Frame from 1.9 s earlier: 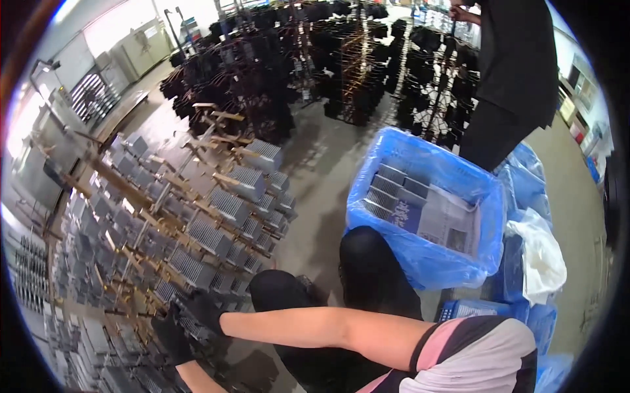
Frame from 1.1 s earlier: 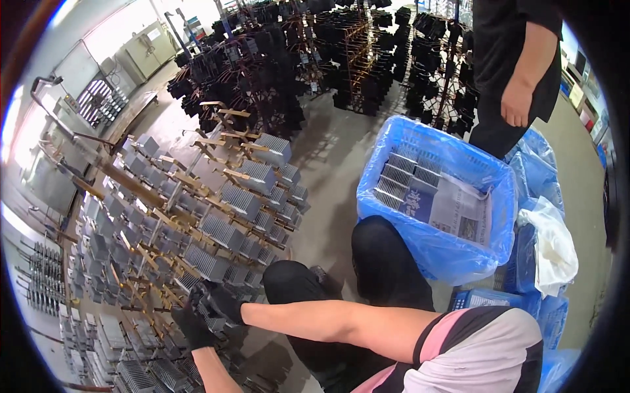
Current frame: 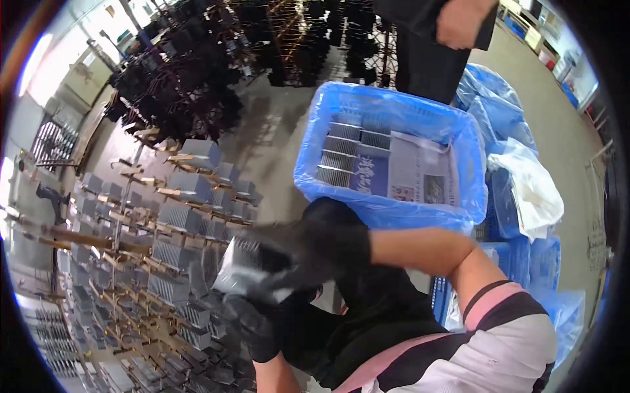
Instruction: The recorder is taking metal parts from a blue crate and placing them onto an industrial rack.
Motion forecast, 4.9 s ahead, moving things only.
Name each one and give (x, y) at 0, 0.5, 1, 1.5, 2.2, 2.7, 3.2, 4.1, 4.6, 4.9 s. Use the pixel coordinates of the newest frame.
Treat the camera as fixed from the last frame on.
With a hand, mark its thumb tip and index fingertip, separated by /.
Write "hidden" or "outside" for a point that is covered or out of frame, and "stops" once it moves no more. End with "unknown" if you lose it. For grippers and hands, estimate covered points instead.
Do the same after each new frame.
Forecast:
finned aluminum heat sink: (252, 269) (373, 156) (375, 149) (368, 156) stops
finned aluminum heat sink: hidden hidden hidden (202, 288) (193, 295) (195, 290) (194, 306) (193, 296) (261, 267) (370, 160)
left hand: (228, 291)/(198, 273) (222, 290)/(205, 279) (195, 323)/(185, 320) (173, 295)/(173, 302) (177, 294)/(174, 295) (182, 300)/(178, 296) (177, 318)/(175, 307) (181, 317)/(175, 304) (243, 282)/(227, 260) (229, 276)/(217, 258)
right hand: (271, 285)/(246, 233) (377, 168)/(370, 155) (366, 158)/(358, 147) (203, 291)/(202, 289) (179, 282)/(179, 292) (183, 281)/(183, 292) (178, 290)/(178, 291) (203, 292)/(202, 296) (292, 279)/(266, 229) (382, 174)/(375, 142)

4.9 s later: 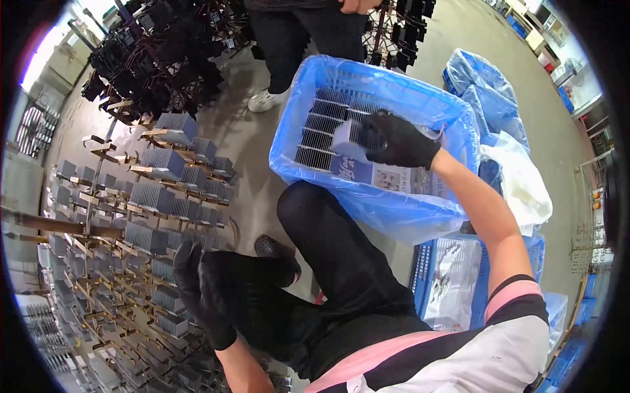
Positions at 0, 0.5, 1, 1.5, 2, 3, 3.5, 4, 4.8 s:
finned aluminum heat sink: (354, 140) (355, 155) (351, 150) stops
finned aluminum heat sink: (147, 238) (147, 238) (147, 238) (150, 224) (196, 252) (348, 164) stops
finned aluminum heat sink: (152, 196) (152, 196) (152, 196) (152, 196) (152, 196) (152, 196) (152, 196) (157, 191) (259, 198)
left hand: (199, 267)/(186, 246) (176, 293)/(171, 282) (147, 245)/(150, 257) (150, 245)/(149, 244) (188, 256)/(178, 241) (172, 275)/(164, 264) (155, 212)/(151, 212) (167, 204)/(163, 194) (254, 221)/(235, 197)
right hand: (367, 155)/(362, 120) (358, 161)/(352, 149) (173, 252)/(161, 239) (156, 219)/(158, 223) (219, 251)/(209, 216) (348, 172)/(345, 163) (190, 204)/(177, 198) (156, 178)/(157, 192) (291, 216)/(268, 163)

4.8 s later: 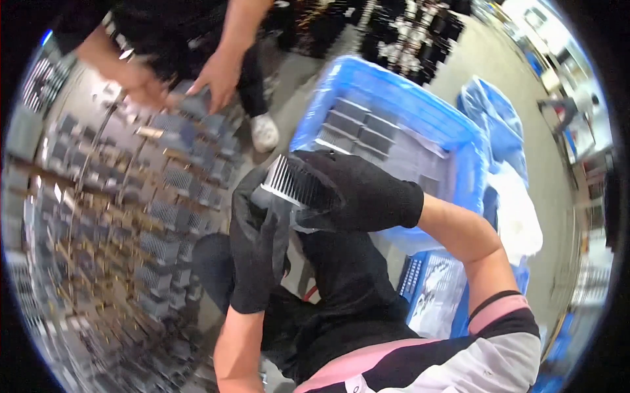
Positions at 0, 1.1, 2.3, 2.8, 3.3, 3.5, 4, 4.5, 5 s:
finned aluminum heat sink: (292, 186) (405, 131) hidden hidden (425, 131) stops
finned aluminum heat sink: hidden hidden (154, 284) (182, 309) (335, 211) (416, 153) (399, 163) hidden hidden
left hand: (273, 209)/(254, 180) (212, 234)/(209, 222) (161, 292)/(163, 298) (196, 322)/(181, 317) (313, 294)/(281, 274) (251, 281)/(223, 270) (178, 307)/(164, 307) (167, 306)/(159, 301) (160, 271)/(156, 276)
right hand: (315, 211)/(301, 152) (417, 137)/(410, 119) (243, 276)/(223, 265) (258, 313)/(238, 281) (359, 245)/(360, 183) (421, 172)/(425, 139) (400, 167)/(396, 156) (346, 213)/(333, 197) (255, 277)/(242, 259)

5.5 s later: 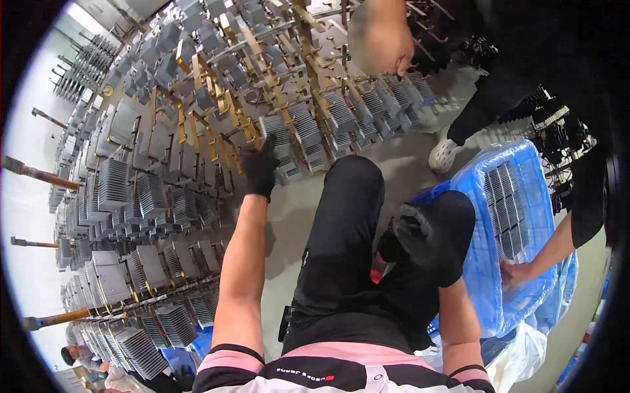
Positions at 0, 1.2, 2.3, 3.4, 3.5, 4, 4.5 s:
finned aluminum heat sink: (275, 132) (498, 293) (510, 268) hidden hidden hidden (484, 254)
finned aluminum heat sink: hidden hidden (259, 170) (262, 164) (261, 164) (257, 173) (372, 228)
left hand: (279, 156)/(271, 137) (405, 292)/(414, 261) (253, 187)/(245, 185) (269, 177)/(259, 187) (270, 173)/(263, 186) (261, 188)/(253, 177) (377, 260)/(355, 234)
right hand: (399, 229)/(398, 209) (463, 318)/(495, 275) (508, 262)/(510, 250) (437, 245)/(438, 226) (438, 244)/(440, 224) (430, 260)/(432, 241) (400, 291)/(428, 236)

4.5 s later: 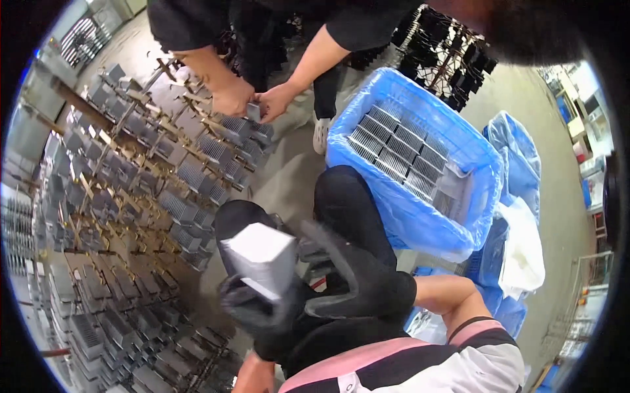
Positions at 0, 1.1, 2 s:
finned aluminum heat sink: (262, 258) (458, 165) hidden
left hand: (283, 282)/(254, 271) (284, 251)/(266, 233) (191, 245)/(189, 250)
right hand: (316, 298)/(309, 237) (457, 167)/(458, 153) (403, 225)/(398, 217)

